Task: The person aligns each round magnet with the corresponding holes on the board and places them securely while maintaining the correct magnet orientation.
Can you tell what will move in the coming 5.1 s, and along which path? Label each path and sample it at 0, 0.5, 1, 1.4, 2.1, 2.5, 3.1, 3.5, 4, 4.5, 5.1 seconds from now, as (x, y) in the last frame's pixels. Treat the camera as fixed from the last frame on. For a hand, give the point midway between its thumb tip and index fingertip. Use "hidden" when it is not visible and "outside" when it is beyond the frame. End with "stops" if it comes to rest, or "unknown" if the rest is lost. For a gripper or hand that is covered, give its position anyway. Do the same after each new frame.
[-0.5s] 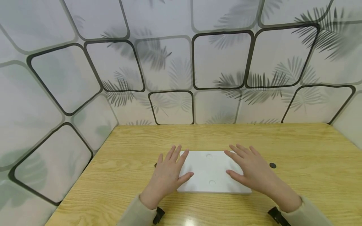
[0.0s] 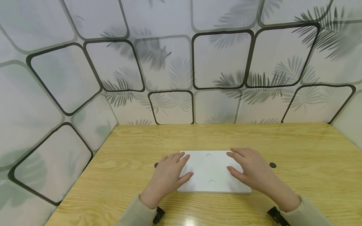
left hand: (191, 164) (191, 167) (191, 170) (191, 172) (191, 177) (191, 179) (190, 181) (189, 182) (189, 184) (188, 186) (187, 187)
right hand: (227, 160) (228, 161) (230, 161) (231, 160) (234, 158) (237, 157) (240, 156) (242, 156) (243, 157) (244, 158) (245, 160)

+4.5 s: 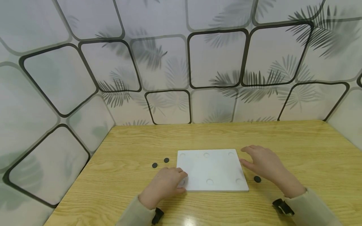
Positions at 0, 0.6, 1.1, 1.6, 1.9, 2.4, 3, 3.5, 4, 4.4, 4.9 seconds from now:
right hand: (240, 156) (242, 158) (247, 161) (247, 165) (248, 167) (248, 170) (251, 175) (252, 177) (253, 180) stops

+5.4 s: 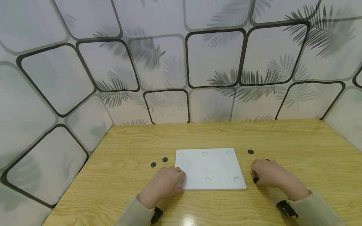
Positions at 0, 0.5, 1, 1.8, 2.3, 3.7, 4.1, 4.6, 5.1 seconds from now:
round black magnet: (256, 180) (256, 183) (256, 184) (253, 179) (250, 178) (246, 175) (242, 174) (240, 174) (238, 174)
right hand: (256, 181) (257, 184) (259, 186) (255, 181) (252, 179) (246, 178) (244, 176) (242, 176) (240, 176)

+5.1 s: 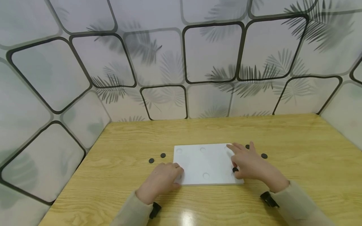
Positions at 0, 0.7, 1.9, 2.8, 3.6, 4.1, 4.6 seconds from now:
round black magnet: (235, 169) (234, 171) (233, 178) (233, 175) (234, 172) (234, 173) hidden

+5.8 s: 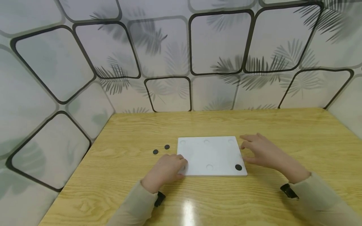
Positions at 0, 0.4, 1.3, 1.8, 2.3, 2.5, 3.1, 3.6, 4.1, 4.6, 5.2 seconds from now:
round black magnet: (268, 149) (268, 149) (268, 149) (268, 149) (268, 149) (268, 149) (269, 150) (269, 151) (269, 151) (267, 151) (261, 150)
right hand: (243, 154) (249, 154) (262, 149) (265, 149) (266, 151) (265, 153) (268, 153) (269, 153) (271, 153) (269, 153) (263, 152)

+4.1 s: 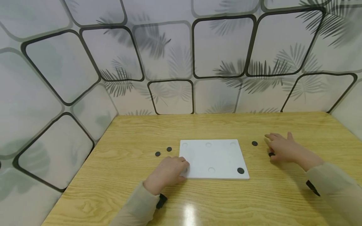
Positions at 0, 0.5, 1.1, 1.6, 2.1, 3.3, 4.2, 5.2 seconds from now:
round black magnet: (271, 154) (270, 154) (263, 153) (257, 152) (250, 152) (239, 146) (234, 144) (233, 144)
right hand: (274, 156) (272, 156) (266, 155) (260, 154) (253, 154) (241, 147) (237, 145) (235, 144)

